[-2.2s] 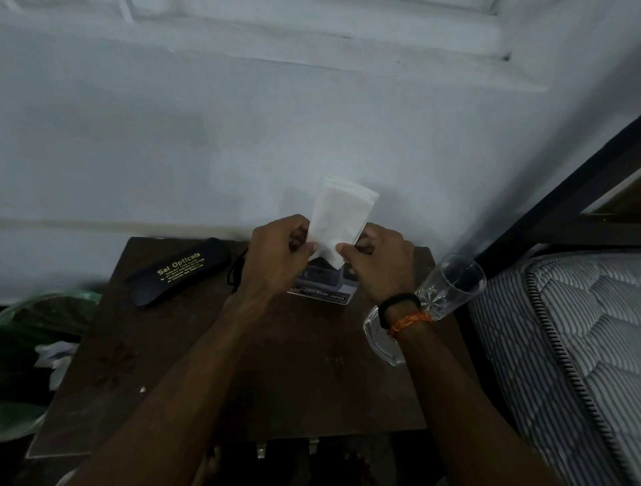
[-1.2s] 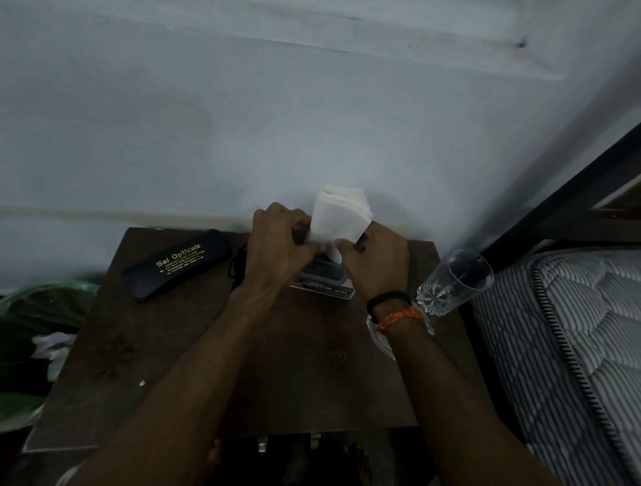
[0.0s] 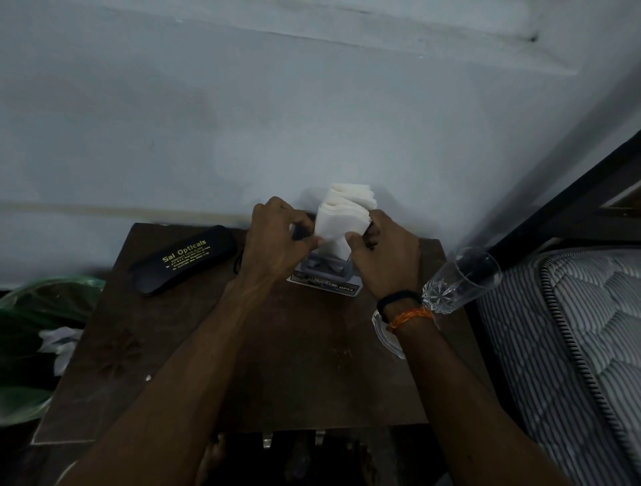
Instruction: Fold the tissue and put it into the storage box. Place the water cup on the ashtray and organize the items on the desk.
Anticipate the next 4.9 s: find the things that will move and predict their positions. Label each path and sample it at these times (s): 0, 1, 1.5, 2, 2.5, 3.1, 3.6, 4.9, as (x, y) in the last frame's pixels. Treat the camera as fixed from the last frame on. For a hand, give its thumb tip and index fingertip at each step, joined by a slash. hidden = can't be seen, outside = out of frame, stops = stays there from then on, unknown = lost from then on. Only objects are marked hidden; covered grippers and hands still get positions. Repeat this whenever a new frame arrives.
clear drinking glass: (462, 281) (462, 281) (462, 281) (465, 279) (462, 279) (470, 272) (432, 305) (428, 291)
round glass ashtray: (395, 334) (395, 334) (395, 334) (395, 334) (395, 334) (395, 334) (395, 334) (411, 309)
left hand: (324, 241)/(314, 230) (296, 241)/(286, 233) (316, 239)/(310, 237) (330, 345)/(322, 322) (320, 341)/(316, 302) stops
right hand: (351, 232)/(360, 213) (366, 248)/(373, 250) (421, 228)/(424, 216) (440, 264)/(512, 248) (443, 273)/(506, 262) (447, 267)/(498, 260) (407, 308)/(456, 284) (395, 318)/(428, 295)

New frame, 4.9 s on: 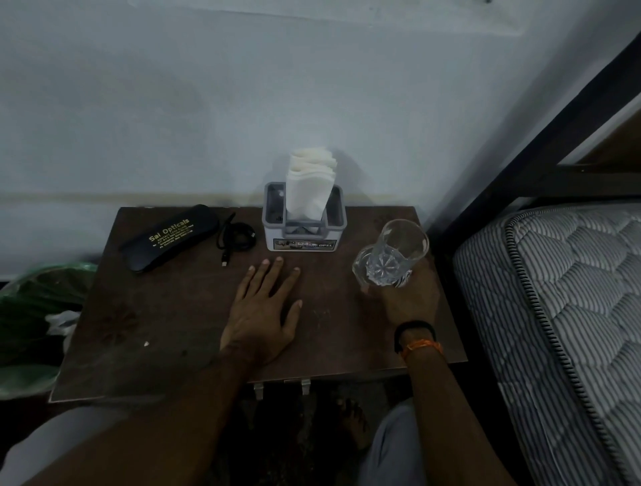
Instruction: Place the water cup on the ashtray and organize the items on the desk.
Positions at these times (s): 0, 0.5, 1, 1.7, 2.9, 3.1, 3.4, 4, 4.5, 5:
clear drinking glass: (396, 253) (399, 222) (400, 207) stops
round glass ashtray: (381, 270) (386, 239) (387, 227) stops
left hand: (300, 301)/(295, 266) (300, 300)/(295, 265) (300, 298)/(295, 263) (285, 281)/(267, 258) (209, 255)/(203, 240) (168, 260)/(148, 230) (162, 255)/(150, 225) (157, 250)/(151, 218) (156, 248)/(152, 215) (194, 246)/(195, 216)
right hand: (365, 278)/(398, 257) (370, 251)/(409, 225) (375, 242)/(405, 216) (338, 269)/(360, 240) (311, 263)/(309, 264) (258, 266)/(253, 254) (240, 258)/(236, 234) (255, 245)/(251, 231) (252, 240)/(248, 228) (255, 239)/(247, 225)

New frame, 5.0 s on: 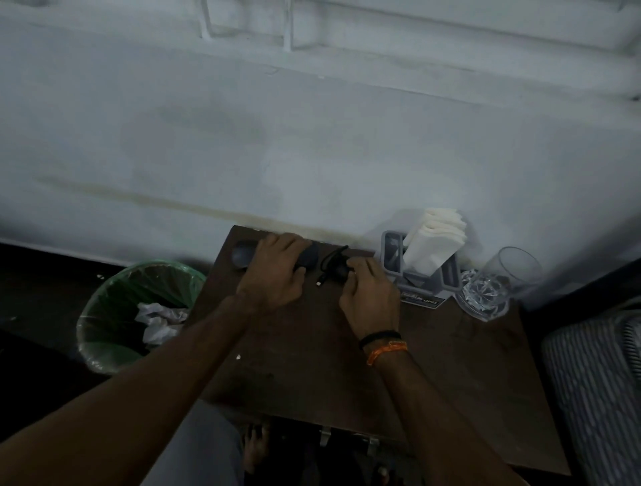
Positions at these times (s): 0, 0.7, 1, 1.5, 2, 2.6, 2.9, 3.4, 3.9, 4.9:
coiled black cable: (335, 266) (342, 267) (343, 265) (350, 265) (348, 267) (347, 264) (347, 263) (343, 263) stops
left hand: (298, 275)/(303, 248) (335, 305)/(342, 277) (335, 308)/(344, 278) (332, 282)/(340, 273) (339, 273)/(341, 258) (338, 274)/(343, 263) (334, 281)/(345, 268) (318, 279)/(328, 255) (277, 267)/(285, 240) (316, 282)/(323, 246)
right hand: (353, 281)/(349, 265) (342, 306)/(351, 278) (344, 302)/(350, 278) (343, 302)/(350, 282) (341, 302)/(348, 278) (344, 298)/(348, 275) (345, 295)/(348, 274) (342, 298)/(347, 270) (338, 296)/(347, 267) (348, 293)/(355, 257)

